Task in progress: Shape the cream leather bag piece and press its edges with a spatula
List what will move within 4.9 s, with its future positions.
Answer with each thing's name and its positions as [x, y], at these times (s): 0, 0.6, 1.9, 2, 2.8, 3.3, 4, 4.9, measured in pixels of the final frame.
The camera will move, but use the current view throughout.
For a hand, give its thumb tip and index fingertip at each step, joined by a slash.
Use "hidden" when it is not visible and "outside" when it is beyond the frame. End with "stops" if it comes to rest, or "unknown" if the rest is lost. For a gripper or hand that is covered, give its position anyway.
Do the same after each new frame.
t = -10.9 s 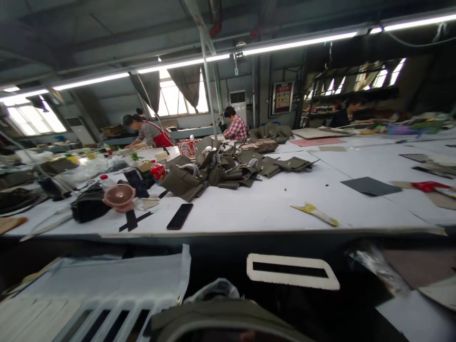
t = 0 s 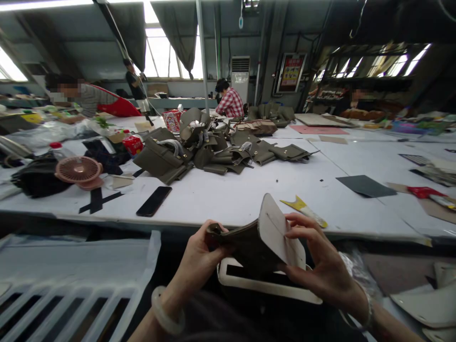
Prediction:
cream leather base panel with olive divider: [276, 233] [271, 254] [260, 270] [260, 270] [263, 267] [269, 273] [270, 277] [275, 279]
left hand: [235, 245]/[225, 237] [235, 269]/[235, 261] [214, 261]/[227, 253] [214, 261]/[227, 253] unknown
right hand: [283, 261]/[288, 239] [289, 271]/[283, 257] [262, 288]/[246, 271] [261, 285]/[246, 270] [241, 268]/[224, 261] [235, 275]/[227, 261] [239, 277]/[228, 257] [234, 272]/[232, 259]

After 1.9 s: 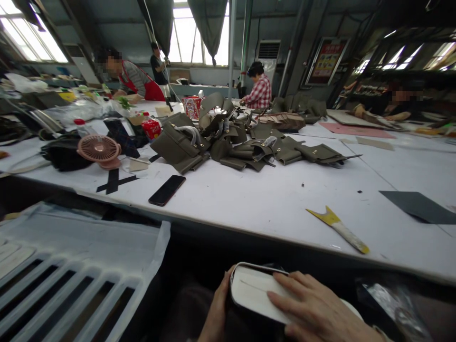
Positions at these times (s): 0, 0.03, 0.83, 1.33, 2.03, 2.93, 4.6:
cream leather base panel with olive divider: [285, 299] [285, 299] [291, 299] [295, 304] [297, 309] [302, 313] [321, 301]
right hand: [289, 328]/[269, 300] [288, 324]/[268, 298] [260, 292]/[240, 278] [253, 298]/[243, 278] [256, 300]/[246, 274] [252, 295]/[250, 276] [326, 293]/[322, 277]

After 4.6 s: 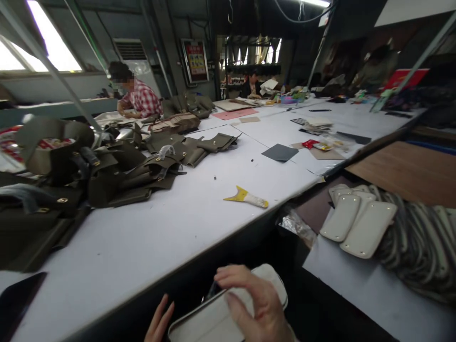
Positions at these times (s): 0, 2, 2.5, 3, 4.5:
cream leather base panel with olive divider: [228, 314] [241, 297] [244, 301] [252, 304] [252, 297]
olive leather bag body: [225, 287] [225, 287] hidden hidden [261, 253]
right hand: [234, 294]/[223, 284] [263, 265]/[259, 281] [280, 268]/[261, 273] [279, 271]/[265, 272] [262, 281]/[278, 292]

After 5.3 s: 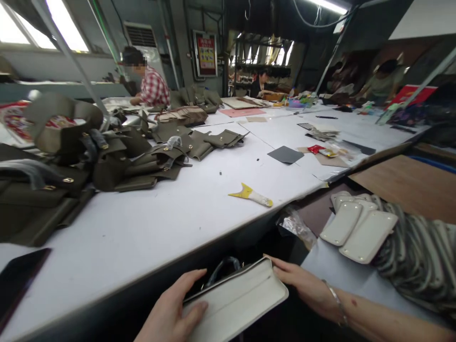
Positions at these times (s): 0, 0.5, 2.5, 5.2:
cream leather base panel with olive divider: [232, 304] [239, 302] [236, 298] [199, 338]
olive leather bag body: [224, 277] [227, 276] [217, 290] outside
left hand: [199, 300]/[205, 272] [214, 290]/[216, 272] [251, 281]/[257, 265] [195, 288]/[197, 297]
right hand: [274, 269]/[261, 257] [272, 269]/[262, 253] [237, 258]/[236, 260] [167, 319]/[187, 336]

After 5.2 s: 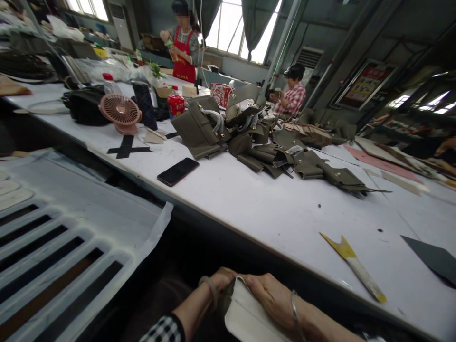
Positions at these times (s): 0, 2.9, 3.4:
cream leather base panel with olive divider: [260, 321] [297, 334] [292, 338]
olive leather bag body: [227, 302] outside outside
left hand: [244, 272]/[242, 281] outside outside
right hand: [247, 275]/[243, 303] outside outside

